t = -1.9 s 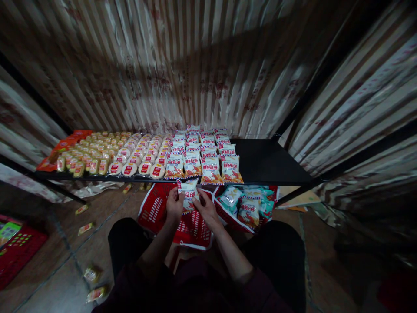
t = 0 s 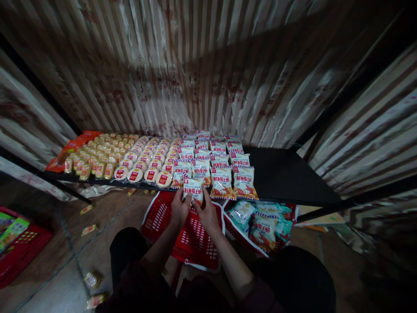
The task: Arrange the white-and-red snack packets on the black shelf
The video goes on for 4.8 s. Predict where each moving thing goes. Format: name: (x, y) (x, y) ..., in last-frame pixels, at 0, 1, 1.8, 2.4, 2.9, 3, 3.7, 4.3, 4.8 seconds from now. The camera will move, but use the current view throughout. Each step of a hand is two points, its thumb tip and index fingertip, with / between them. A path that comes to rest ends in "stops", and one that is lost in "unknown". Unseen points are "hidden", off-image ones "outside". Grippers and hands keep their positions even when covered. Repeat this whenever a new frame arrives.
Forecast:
white-and-red snack packet: (193, 191) (187, 183) (186, 179) (186, 177) (185, 178) (186, 178) (200, 176) stops
left hand: (190, 194)/(189, 188) (182, 184)/(180, 179) (183, 181)/(179, 175) (182, 181)/(178, 173) (182, 182)/(178, 175) (182, 182)/(179, 175) (196, 183)/(189, 173) (196, 184)/(195, 173) (195, 181)/(194, 171)
right hand: (194, 200)/(200, 186) (187, 191)/(194, 180) (187, 187)/(193, 175) (188, 185)/(194, 173) (188, 187)/(194, 175) (189, 187)/(194, 175) (201, 187)/(209, 174) (201, 186)/(211, 175) (200, 184)/(210, 171)

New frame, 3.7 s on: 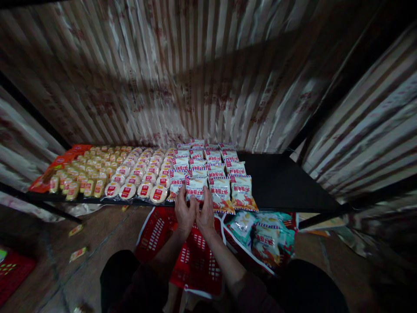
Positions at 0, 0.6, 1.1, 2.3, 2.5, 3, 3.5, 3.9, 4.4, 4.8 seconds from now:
white-and-red snack packet: (221, 195) (221, 195) (221, 195) (223, 195) (222, 195) (220, 192) (219, 187) (219, 182) stops
left hand: (191, 197)/(184, 186) (192, 198)/(190, 186) (191, 195)/(190, 184) (194, 196)/(192, 186) (195, 198)/(192, 186) (203, 200)/(199, 187) (207, 197)/(203, 184) (207, 196)/(203, 184) (206, 195)/(202, 182) (202, 194)/(198, 178)
right hand: (198, 201)/(205, 187) (197, 200)/(207, 187) (196, 197)/(205, 183) (199, 196)/(205, 181) (201, 197)/(204, 183) (213, 202)/(219, 188) (217, 200)/(220, 187) (218, 193)/(222, 181) (218, 189)/(226, 177) (219, 187)/(228, 177)

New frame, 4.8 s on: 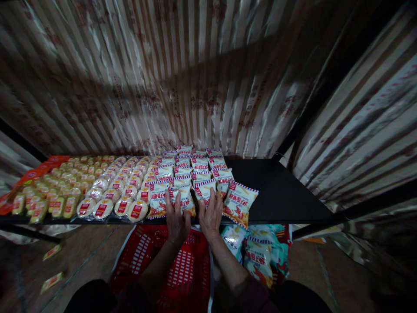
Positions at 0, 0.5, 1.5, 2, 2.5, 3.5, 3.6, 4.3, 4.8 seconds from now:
white-and-red snack packet: (205, 193) (204, 193) (203, 192) (203, 193) (202, 193) (204, 203) stops
white-and-red snack packet: (239, 203) (239, 203) (239, 203) (239, 203) (239, 203) (243, 203) (243, 202) (231, 191) (228, 189)
left hand: (183, 209)/(178, 192) (189, 211)/(181, 196) (189, 207)/(186, 191) (188, 206)/(186, 191) (186, 208)/(184, 192) (233, 228)/(235, 210) (234, 223)/(233, 207) (234, 224)/(229, 208) (230, 220)/(228, 204)
right hand: (203, 200)/(212, 188) (197, 201)/(208, 187) (197, 199)/(206, 186) (197, 199)/(204, 186) (197, 201)/(206, 187) (242, 207)/(258, 200) (243, 207)/(257, 198) (232, 196)/(245, 184) (229, 194)/(238, 182)

